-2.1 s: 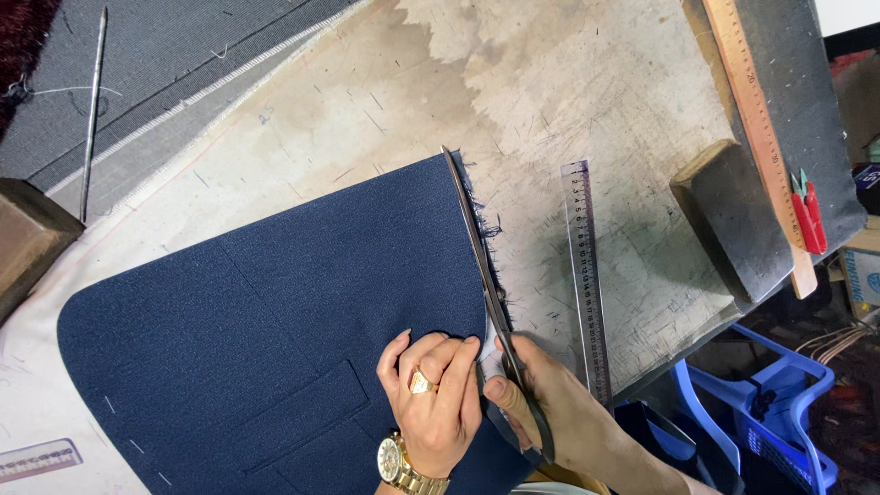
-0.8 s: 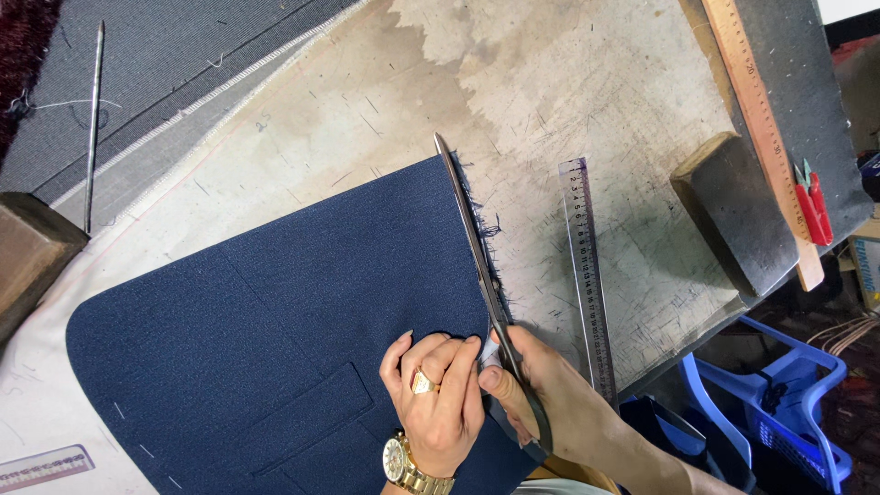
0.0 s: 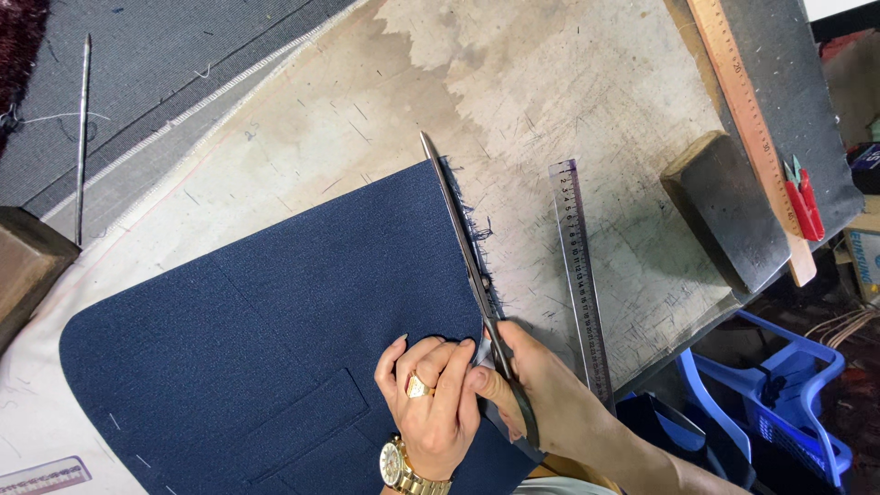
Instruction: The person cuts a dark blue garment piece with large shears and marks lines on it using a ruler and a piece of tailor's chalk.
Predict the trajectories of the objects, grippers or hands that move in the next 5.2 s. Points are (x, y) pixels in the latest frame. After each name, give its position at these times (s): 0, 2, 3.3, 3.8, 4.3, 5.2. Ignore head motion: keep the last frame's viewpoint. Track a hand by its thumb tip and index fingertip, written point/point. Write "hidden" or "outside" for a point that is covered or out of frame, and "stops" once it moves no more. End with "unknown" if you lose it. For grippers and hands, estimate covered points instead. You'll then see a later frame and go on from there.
dark blue garment piece: (282, 340) (319, 370) outside outside (182, 488) (248, 473)
large tailor's shears: (481, 293) (545, 39) (558, 34) stops
long clear plastic ruler: (580, 282) (580, 282) (580, 282) (580, 282) (651, 241) (705, 283)
left hand: (465, 367)/(471, 344) outside outside outside (445, 292)/(410, 236) outside
right hand: (467, 376)/(489, 376) (622, 143)/(614, 108) unknown

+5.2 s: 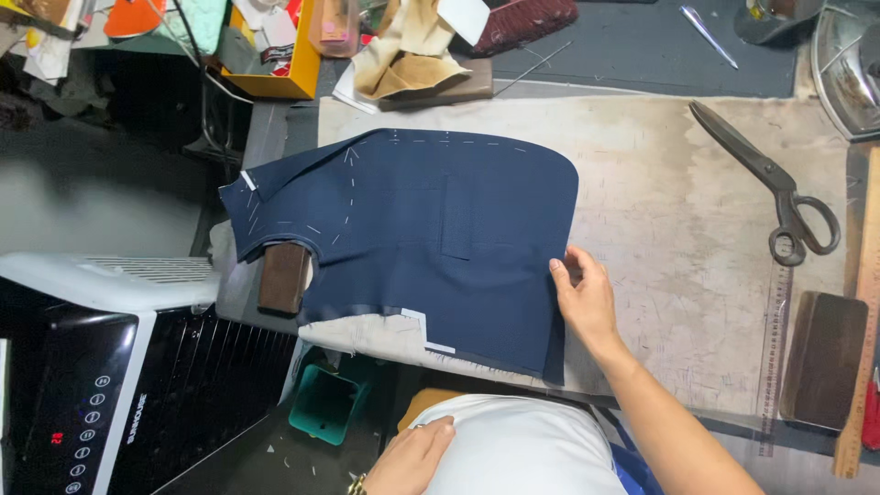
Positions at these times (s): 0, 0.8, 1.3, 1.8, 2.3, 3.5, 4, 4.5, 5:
dark blue garment piece: (419, 247) (407, 237) (403, 235) (501, 252) (549, 249) (540, 244) (536, 243) (504, 245) (505, 216)
left hand: (451, 425)/(453, 429) (387, 385)/(382, 392) (398, 307)/(400, 286) (406, 325)/(399, 303) (414, 314)/(410, 293) (517, 374)/(529, 353) (381, 254)/(385, 259) (350, 183)/(358, 172) (588, 5)/(585, 24)
right hand: (553, 265)/(561, 252) (525, 327)/(558, 307) (569, 228)/(605, 218) (649, 231)/(682, 210) (708, 312)/(743, 295) (561, 313)/(566, 301) (543, 321)/(539, 312) (449, 329)/(455, 328) (585, 309)/(572, 329)

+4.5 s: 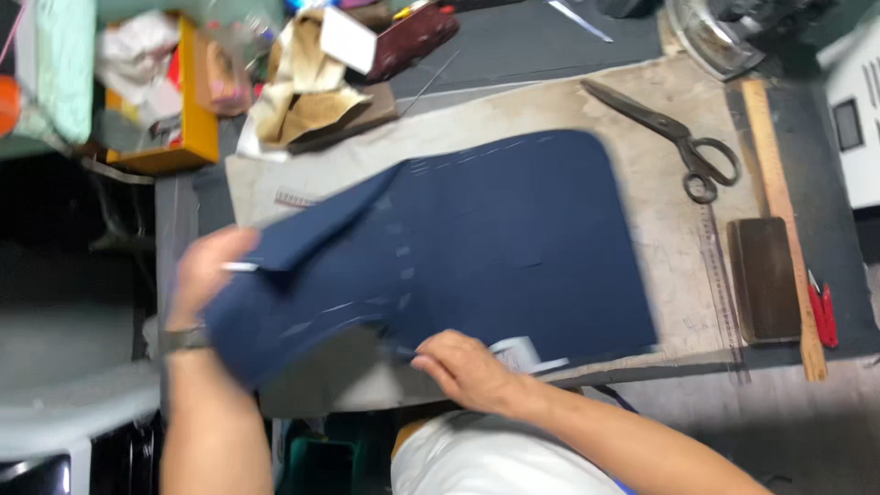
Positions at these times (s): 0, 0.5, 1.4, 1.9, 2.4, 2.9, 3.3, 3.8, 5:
dark blue garment piece: (447, 254) (435, 226) (454, 229) (438, 232) (441, 231) (456, 240) stops
large tailor's shears: (671, 131) (671, 131) (671, 131) (671, 131) (667, 126) (709, 171) (700, 327) (679, 351) (601, 378)
left hand: (273, 236)/(280, 223) (444, 4)/(448, 24) (453, 167)/(429, 149) (536, 283)/(544, 282) (528, 230)/(522, 219) (525, 235)/(534, 224) (559, 296)/(565, 290) (554, 297)/(558, 288) (549, 305)/(557, 296)
right hand: (416, 355)/(423, 352) (538, 294)/(533, 316) (565, 295)/(562, 289) (607, 258)/(602, 255) (696, 172)/(695, 157) (715, 221)/(723, 193) (722, 371)/(733, 372) (722, 401)/(707, 409) (594, 430)/(592, 430)

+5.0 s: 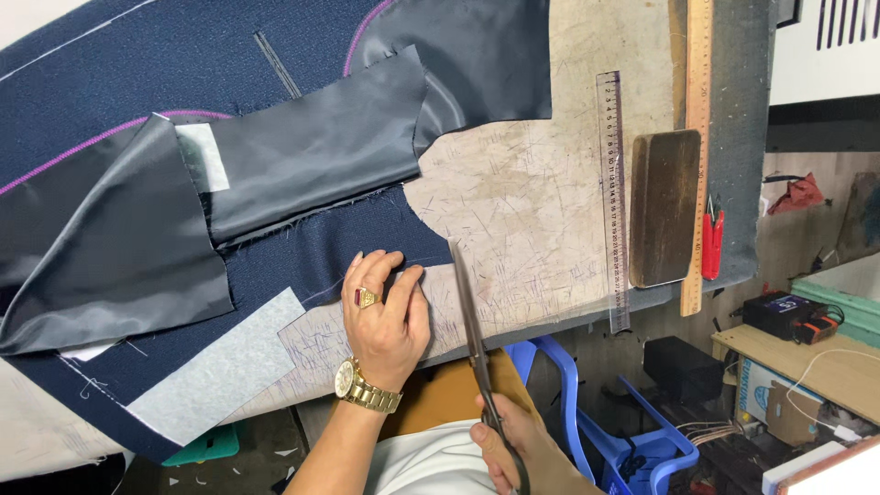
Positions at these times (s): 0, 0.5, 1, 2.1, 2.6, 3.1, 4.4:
dark blue garment piece: (241, 186) (226, 185) (222, 189) (220, 195) (221, 195) (221, 193) (243, 129)
large tailor's shears: (478, 360) (539, 330) (518, 309) (486, 310) (479, 319) (466, 325) (577, 58)
left hand: (407, 283)/(419, 271) (461, 253)/(434, 250) (437, 256)/(433, 261) (431, 261)/(427, 265) (422, 264)/(421, 264) (416, 264)/(419, 265) (363, 253)/(357, 246)
right hand: (468, 422)/(469, 407) (558, 389)/(546, 380) (544, 372)/(561, 374) (497, 380)/(497, 364) (485, 391)/(487, 382) (472, 395)/(476, 389) (548, 115)/(576, 98)

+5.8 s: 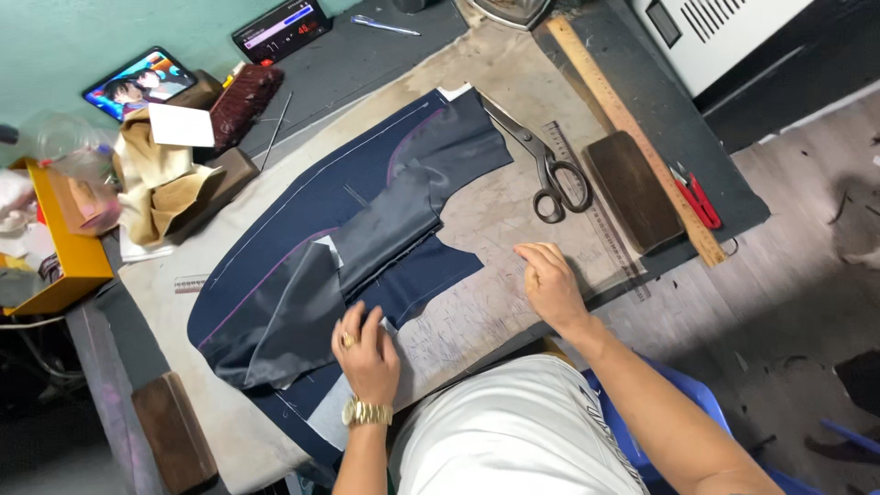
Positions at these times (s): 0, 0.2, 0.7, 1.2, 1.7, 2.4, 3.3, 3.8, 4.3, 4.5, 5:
dark blue garment piece: (344, 261) (332, 251) (353, 259) (209, 135) (317, 276) (295, 297) (309, 293) (311, 298) (318, 308) (319, 307) (335, 319)
large tailor's shears: (533, 146) (533, 146) (533, 146) (533, 146) (533, 146) (533, 146) (533, 146) (533, 146) (530, 149) (530, 179) (539, 304)
left hand: (377, 329)/(379, 312) (308, 277)/(306, 263) (245, 284)/(242, 282) outside (222, 330)/(221, 293) (342, 305)/(338, 295) (420, 315)/(427, 302) (438, 312)/(441, 297) (463, 315)/(457, 300) (441, 303)/(436, 291) (438, 295)/(436, 292)
right hand: (536, 264)/(517, 249) (514, 264)/(500, 251) (377, 140)/(366, 93) (479, 116)/(467, 105) (409, 398)/(427, 384) (402, 321)/(398, 309) (482, 311)/(476, 302) (524, 233)/(515, 227) (558, 200)/(550, 174) (543, 209)/(550, 218) (578, 328)/(565, 318)

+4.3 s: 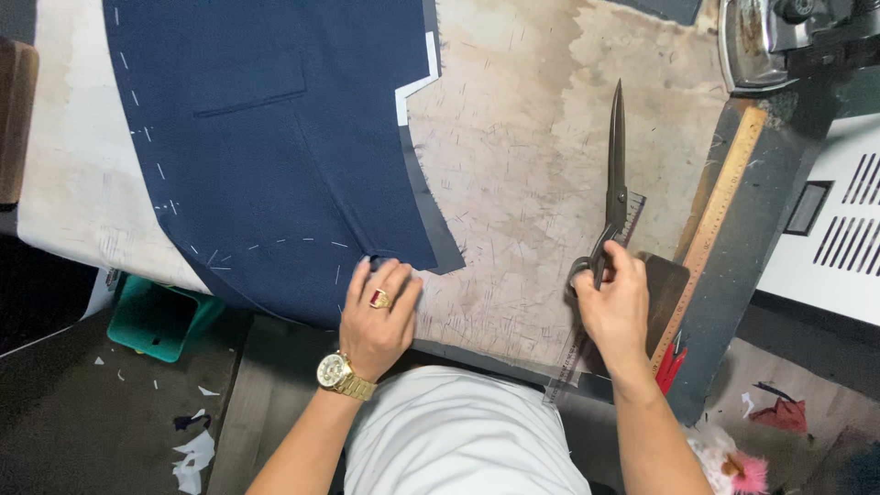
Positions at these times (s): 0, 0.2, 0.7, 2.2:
dark blue garment piece: (282, 158) (285, 158) (291, 182) (290, 201)
large tailor's shears: (615, 206) (592, 240) (486, 345) (464, 348)
left hand: (418, 298)/(426, 282) (408, 270)/(415, 255) (413, 258)/(413, 253) (408, 257)/(409, 253)
right hand: (588, 276)/(607, 247) (578, 282)/(573, 292) (502, 408)/(495, 376) (461, 413)/(467, 408)

